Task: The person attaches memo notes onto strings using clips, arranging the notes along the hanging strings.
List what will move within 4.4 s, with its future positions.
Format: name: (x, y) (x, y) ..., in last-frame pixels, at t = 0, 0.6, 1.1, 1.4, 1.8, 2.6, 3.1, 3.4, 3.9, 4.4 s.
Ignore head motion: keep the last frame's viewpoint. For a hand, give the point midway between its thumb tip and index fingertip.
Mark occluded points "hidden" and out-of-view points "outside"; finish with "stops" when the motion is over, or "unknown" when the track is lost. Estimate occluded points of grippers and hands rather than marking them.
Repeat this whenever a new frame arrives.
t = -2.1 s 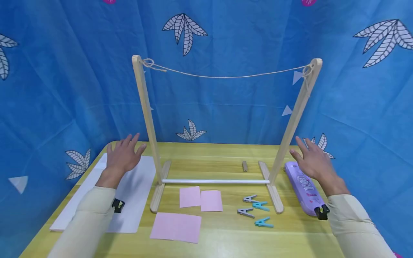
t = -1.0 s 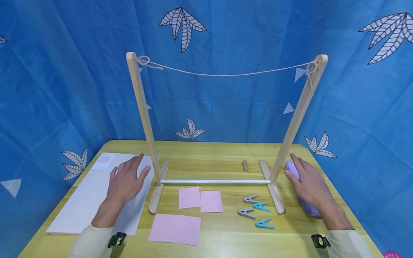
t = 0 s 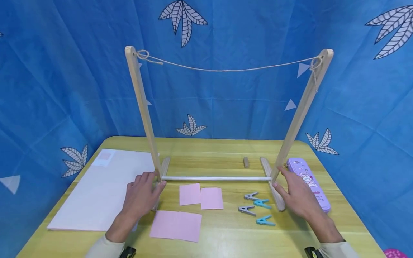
pink memo note: (190, 194) (190, 194) (190, 194) (190, 194) (190, 194) (190, 195) (188, 193) (189, 185) (190, 172) (190, 162)
gray clothespin: (251, 196) (251, 196) (251, 196) (251, 196) (251, 196) (250, 194) (250, 192) (250, 192) (250, 182) (245, 164)
left hand: (164, 176) (177, 182) (184, 186) (186, 189) (186, 193) (187, 190) (184, 184) (184, 178) (184, 177) (186, 165)
right hand: (276, 173) (260, 184) (254, 191) (255, 194) (255, 193) (252, 192) (251, 192) (253, 193) (253, 183) (249, 163)

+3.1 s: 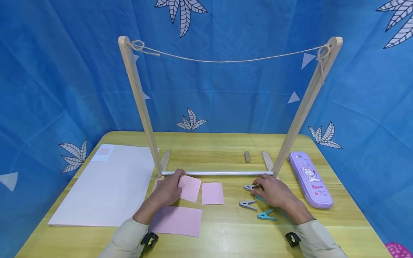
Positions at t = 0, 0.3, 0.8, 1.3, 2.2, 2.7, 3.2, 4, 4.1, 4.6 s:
pink memo note: (189, 188) (189, 180) (190, 168) (191, 157) (190, 134) (187, 122) (184, 111) (178, 87) (178, 85) (175, 80)
gray clothespin: (251, 187) (251, 187) (252, 177) (246, 159) (246, 132) (234, 109) (227, 96) (201, 55) (197, 50) (179, 40)
left hand: (184, 179) (185, 173) (184, 173) (186, 161) (185, 136) (180, 121) (175, 107) (168, 86) (166, 84) (163, 78)
right hand: (253, 187) (254, 188) (254, 178) (251, 158) (249, 128) (237, 109) (228, 97) (200, 49) (196, 45) (178, 33)

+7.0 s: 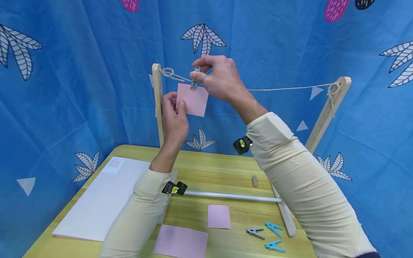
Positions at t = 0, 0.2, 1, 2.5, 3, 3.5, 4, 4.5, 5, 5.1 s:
left hand: (183, 97) (183, 98) (187, 103) (198, 150) (201, 164) (205, 174) (211, 188) (216, 200) (217, 213) (217, 213)
right hand: (194, 71) (194, 70) (199, 72) (244, 148) (250, 167) (251, 183) (254, 198) (261, 211) (270, 222) (271, 223)

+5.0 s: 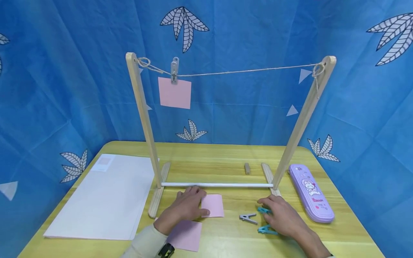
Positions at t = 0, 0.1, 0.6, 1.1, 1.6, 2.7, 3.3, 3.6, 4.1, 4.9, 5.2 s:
pink memo note: (212, 206) (212, 206) (212, 205) (213, 205) (214, 202) (215, 174) (213, 152) (213, 144) (216, 130) (217, 110) (216, 104)
turquoise clothespin: (263, 211) (263, 211) (264, 211) (265, 210) (262, 208) (260, 186) (257, 165) (252, 150) (249, 127) (245, 90) (239, 76)
left hand: (210, 201) (210, 202) (208, 204) (207, 207) (205, 202) (206, 175) (203, 155) (204, 147) (207, 134) (207, 116) (207, 110)
right hand: (261, 207) (262, 208) (268, 212) (268, 211) (266, 207) (264, 184) (262, 162) (259, 148) (254, 124) (247, 83) (242, 68)

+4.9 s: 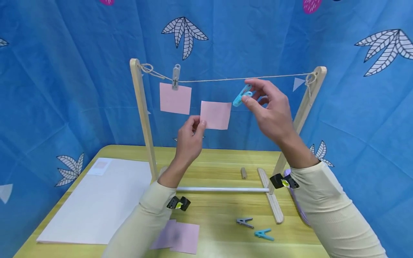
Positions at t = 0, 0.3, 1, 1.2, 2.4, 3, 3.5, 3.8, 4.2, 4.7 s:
pink memo note: (216, 115) (215, 109) (217, 105) (216, 103) (212, 100) stops
turquoise clothespin: (243, 96) (238, 83) (224, 69) (219, 70) (215, 78) (215, 81) stops
left hand: (206, 121) (206, 115) (208, 112) (207, 110) (204, 106) (204, 107) (202, 117) (204, 128) (207, 135) (208, 147)
right hand: (245, 90) (240, 75) (226, 61) (221, 61) (215, 69) (215, 70) (226, 73) (236, 85) (245, 102) (244, 132)

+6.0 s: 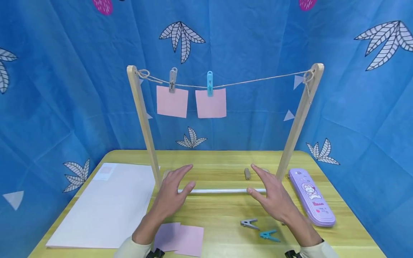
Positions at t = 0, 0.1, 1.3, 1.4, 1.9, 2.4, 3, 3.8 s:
left hand: (195, 173) (195, 175) (190, 204) (189, 207) (181, 222) (170, 229) (168, 232) (171, 229)
right hand: (251, 176) (250, 178) (244, 208) (245, 211) (249, 218) (251, 218) (252, 220) (254, 216)

